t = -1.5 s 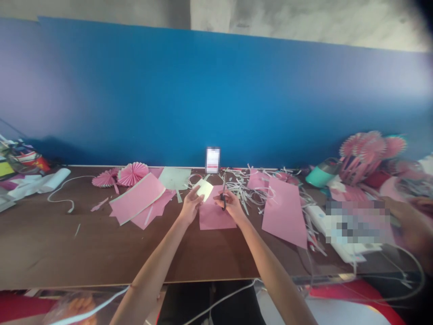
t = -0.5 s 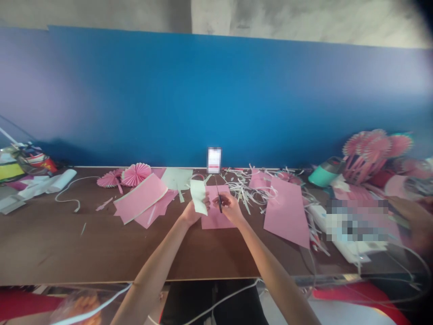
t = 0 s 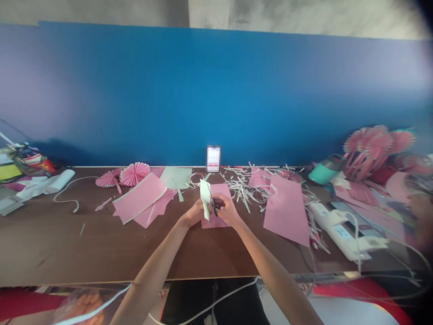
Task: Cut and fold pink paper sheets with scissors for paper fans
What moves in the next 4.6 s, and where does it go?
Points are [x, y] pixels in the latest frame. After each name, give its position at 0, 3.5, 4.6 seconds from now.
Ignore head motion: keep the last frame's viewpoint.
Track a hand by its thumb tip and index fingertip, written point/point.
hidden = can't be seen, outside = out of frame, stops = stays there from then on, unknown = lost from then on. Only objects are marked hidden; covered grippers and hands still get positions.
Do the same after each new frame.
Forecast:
pale green paper piece: [206, 197] [194, 184] [190, 184]
left hand: [212, 206]/[215, 202] [199, 194]/[187, 179] [195, 191]/[193, 188]

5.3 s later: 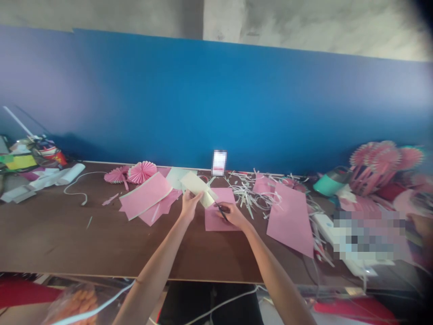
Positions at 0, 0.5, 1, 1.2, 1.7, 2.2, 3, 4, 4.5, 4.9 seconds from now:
pale green paper piece: [198, 189] [205, 192] [204, 193] [204, 193] [204, 193] [205, 196] [210, 201] [210, 205] [213, 209] [213, 210]
left hand: [202, 193]/[198, 187] [208, 197]/[204, 190] [208, 197]/[205, 190] [208, 197]/[205, 190] [208, 198]/[205, 191] [205, 194]/[206, 193] [211, 198]/[212, 199] [204, 193]/[206, 192] [209, 196]/[211, 194] [212, 200]/[211, 193]

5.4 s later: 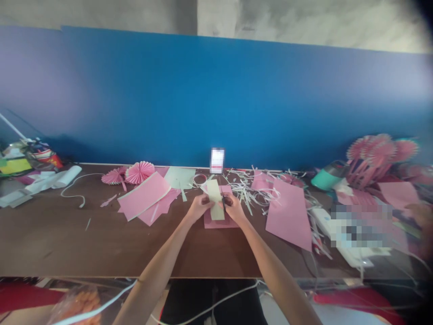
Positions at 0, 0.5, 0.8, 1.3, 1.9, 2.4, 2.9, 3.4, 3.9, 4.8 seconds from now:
pale green paper piece: [214, 199] [192, 184] [191, 184] [196, 185] [197, 186] [198, 185] [198, 186] [198, 186] [198, 188] [203, 192]
left hand: [214, 203]/[214, 198] [195, 189]/[194, 190] [193, 188]/[191, 190] [198, 190]/[197, 189] [199, 191]/[198, 190] [199, 191]/[198, 192] [198, 191]/[197, 191] [199, 191]/[198, 189] [198, 190]/[199, 190] [204, 193]/[206, 191]
right hand: [219, 203]/[220, 196] [216, 209]/[216, 203] [217, 208]/[217, 203] [217, 210]/[216, 205] stops

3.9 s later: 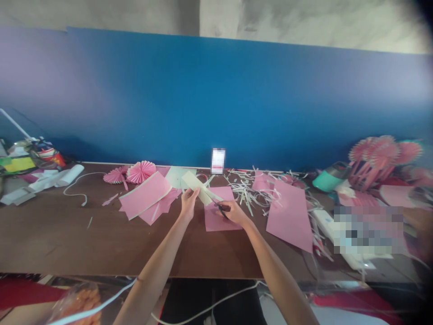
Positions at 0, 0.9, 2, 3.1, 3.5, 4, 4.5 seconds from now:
pale green paper piece: [199, 188] [204, 192] [207, 193] [210, 197] [210, 199] [213, 206] [213, 209]
left hand: [199, 190]/[200, 190] [205, 193]/[207, 191] [205, 193]/[205, 195] [209, 196]/[210, 198] [206, 193]/[208, 192] [208, 195]/[209, 195] [210, 197]/[212, 196]

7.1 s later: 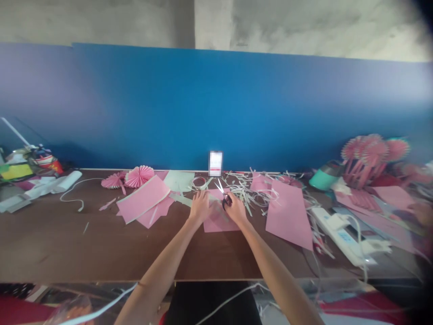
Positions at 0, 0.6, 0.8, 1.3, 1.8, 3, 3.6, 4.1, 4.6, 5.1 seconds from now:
bunch of pale green paper strips: hidden [217, 208] [217, 208] [220, 216] [207, 221] [184, 221] [168, 233] stops
thin white tape roll: hidden hidden hidden hidden hidden hidden [244, 186] [246, 192] [225, 196] [219, 195]
left hand: [213, 201]/[211, 194] [209, 203]/[210, 195] [202, 201]/[200, 186] [217, 209]/[220, 204] [204, 215]/[206, 211] [180, 210]/[180, 209] [173, 219]/[175, 210] [206, 205]/[208, 201] [223, 208]/[222, 199] [221, 207]/[217, 204]
right hand: [226, 203]/[225, 197] [227, 200]/[230, 192] [228, 199]/[231, 196] [230, 200]/[233, 190] [230, 200]/[234, 192] [235, 199]/[232, 201] [242, 190]/[240, 191] [247, 188]/[245, 191] [233, 195]/[231, 196] [229, 199]/[229, 200]

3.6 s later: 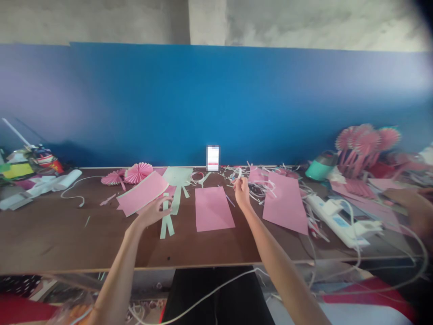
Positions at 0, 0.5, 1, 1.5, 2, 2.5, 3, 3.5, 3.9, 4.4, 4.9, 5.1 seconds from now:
thin white tape roll: [239, 176] [242, 182] [221, 186] [215, 185] [210, 181] [203, 182] [202, 180] [204, 182] [205, 182] [214, 187] [209, 187] [203, 184]
left hand: [172, 209]/[173, 201] [203, 195]/[205, 192] [220, 198]/[219, 190] [218, 197]/[214, 194] [209, 191]/[210, 196] [197, 185]/[205, 196] [197, 185]/[205, 193] [202, 186]/[207, 197] [195, 184]/[198, 197] [206, 189]/[211, 196] [201, 189]/[203, 201] [196, 188]/[200, 200]
right hand: [238, 180]/[236, 181] [243, 178]/[241, 181] [229, 184]/[227, 185] [225, 188]/[225, 189] [221, 193]/[217, 194] [222, 193]/[220, 186] [216, 194]/[213, 190] [219, 191]/[216, 194] [231, 186]/[229, 181] [221, 189]/[221, 178] [221, 188]/[219, 188] [223, 187]/[224, 187]

